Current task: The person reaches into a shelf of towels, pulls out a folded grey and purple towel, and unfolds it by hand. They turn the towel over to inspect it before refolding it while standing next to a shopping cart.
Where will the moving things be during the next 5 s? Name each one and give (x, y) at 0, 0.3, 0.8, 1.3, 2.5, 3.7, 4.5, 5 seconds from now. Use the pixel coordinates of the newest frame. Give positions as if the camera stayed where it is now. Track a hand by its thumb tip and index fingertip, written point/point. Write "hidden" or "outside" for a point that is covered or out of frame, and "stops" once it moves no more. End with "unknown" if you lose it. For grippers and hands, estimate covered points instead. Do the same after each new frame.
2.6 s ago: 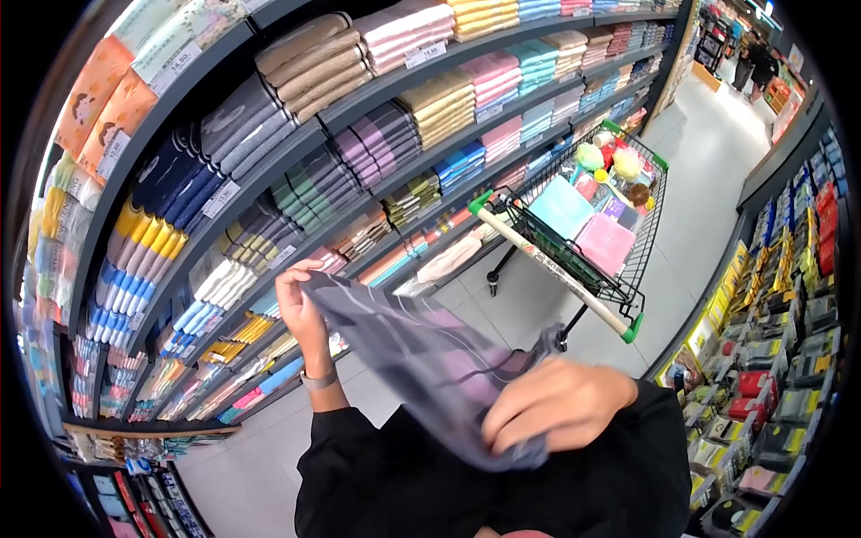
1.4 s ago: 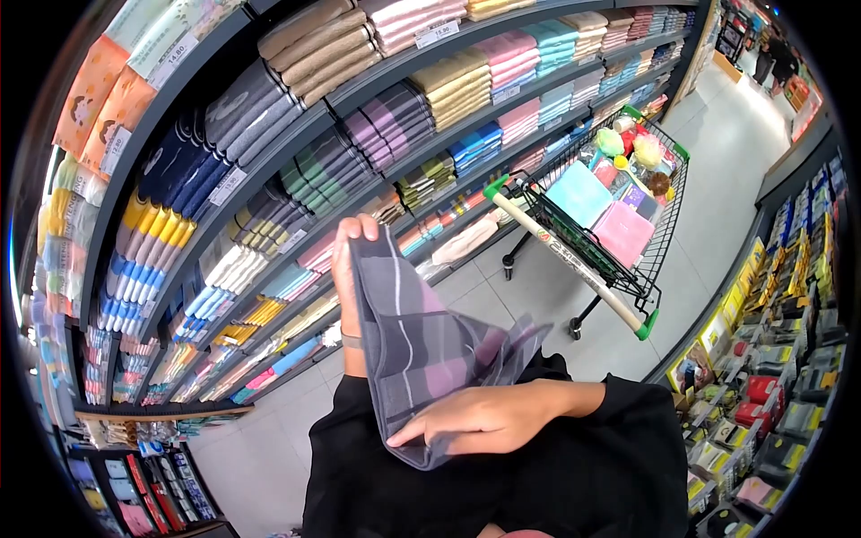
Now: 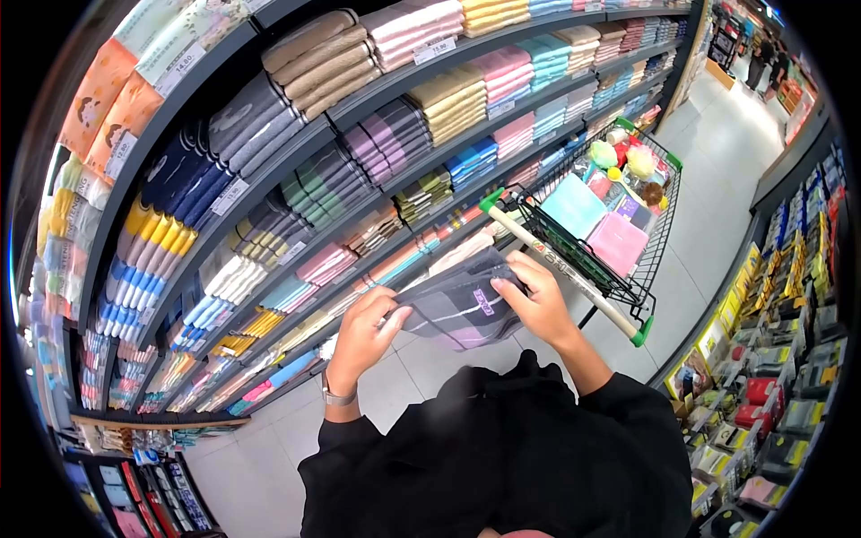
grey and purple plaid towel: (460, 304) (461, 312) (491, 315) (491, 313) (499, 313) (495, 303) (486, 307) (488, 294)
left hand: (409, 317)/(395, 316) (459, 314)/(438, 265) (494, 308)/(476, 254) (482, 289)/(472, 278) (436, 305)/(469, 308) (461, 306)/(458, 287) (444, 311)/(438, 287) (447, 316)/(439, 296)
right hand: (497, 286)/(497, 278) (474, 303)/(475, 296) (490, 295)/(490, 287) (495, 289)/(496, 275) (531, 275)/(519, 281) (543, 287)/(531, 281) (532, 288)/(521, 284) (537, 285)/(537, 271)

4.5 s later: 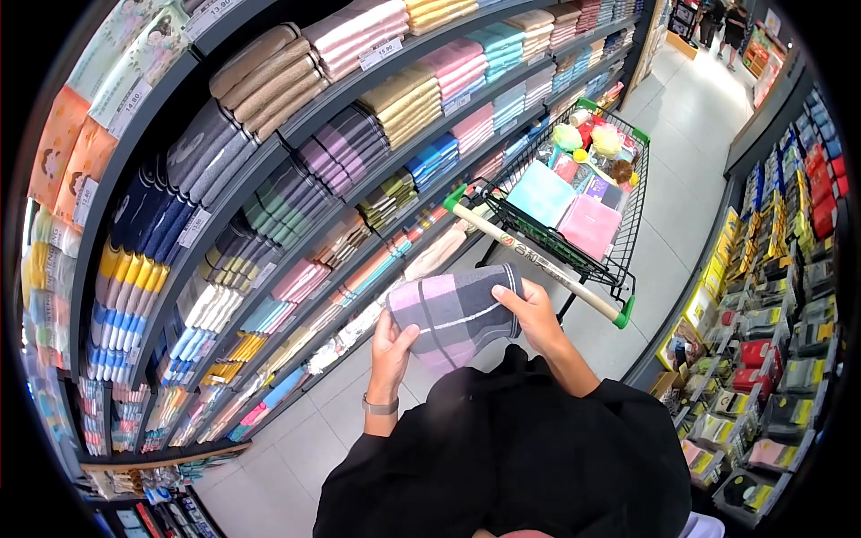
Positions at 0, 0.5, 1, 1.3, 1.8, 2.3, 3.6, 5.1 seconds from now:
grey and purple plaid towel: (453, 313) (452, 301) (449, 295) (442, 301) (413, 295) (418, 304) (448, 331) (541, 289)
left hand: (412, 321)/(404, 297) (415, 327)/(404, 307) (428, 308)/(414, 276) (383, 286)/(393, 279) (361, 281)/(367, 265) (342, 296)/(344, 289) (445, 349)/(439, 318) (501, 267)/(495, 261)
right hand: (497, 290)/(487, 286) (501, 287)/(500, 272) (487, 282)/(480, 266) (489, 270)/(482, 261) (450, 289)/(444, 285) (440, 306)/(456, 302) (450, 296)/(419, 304) (568, 272)/(540, 278)

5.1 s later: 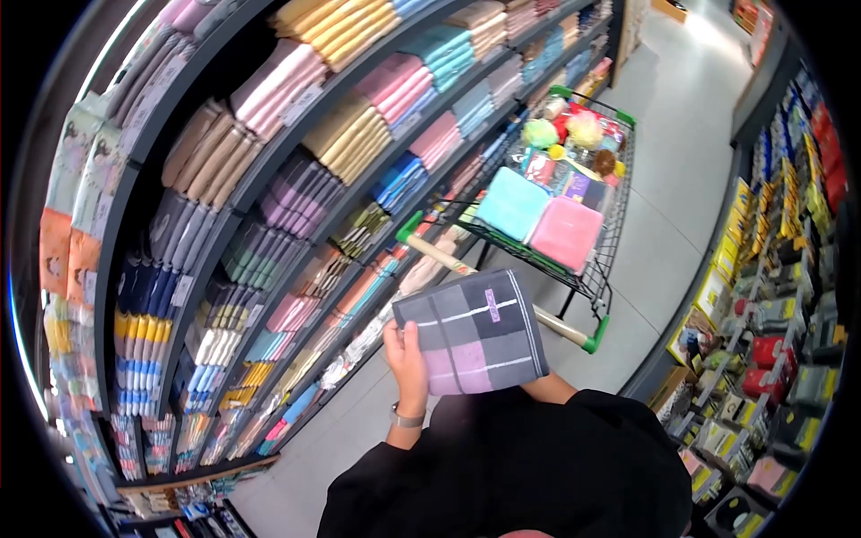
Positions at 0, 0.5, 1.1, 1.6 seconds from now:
grey and purple plaid towel: (470, 335) (393, 304) (295, 283) (277, 241)
left hand: (410, 324)/(409, 316) (358, 324)/(363, 312) (273, 292)/(281, 282) (252, 245)/(255, 238)
right hand: (511, 308)/(479, 316) (440, 272)/(407, 276) (300, 272)/(309, 258) (297, 206)/(302, 213)

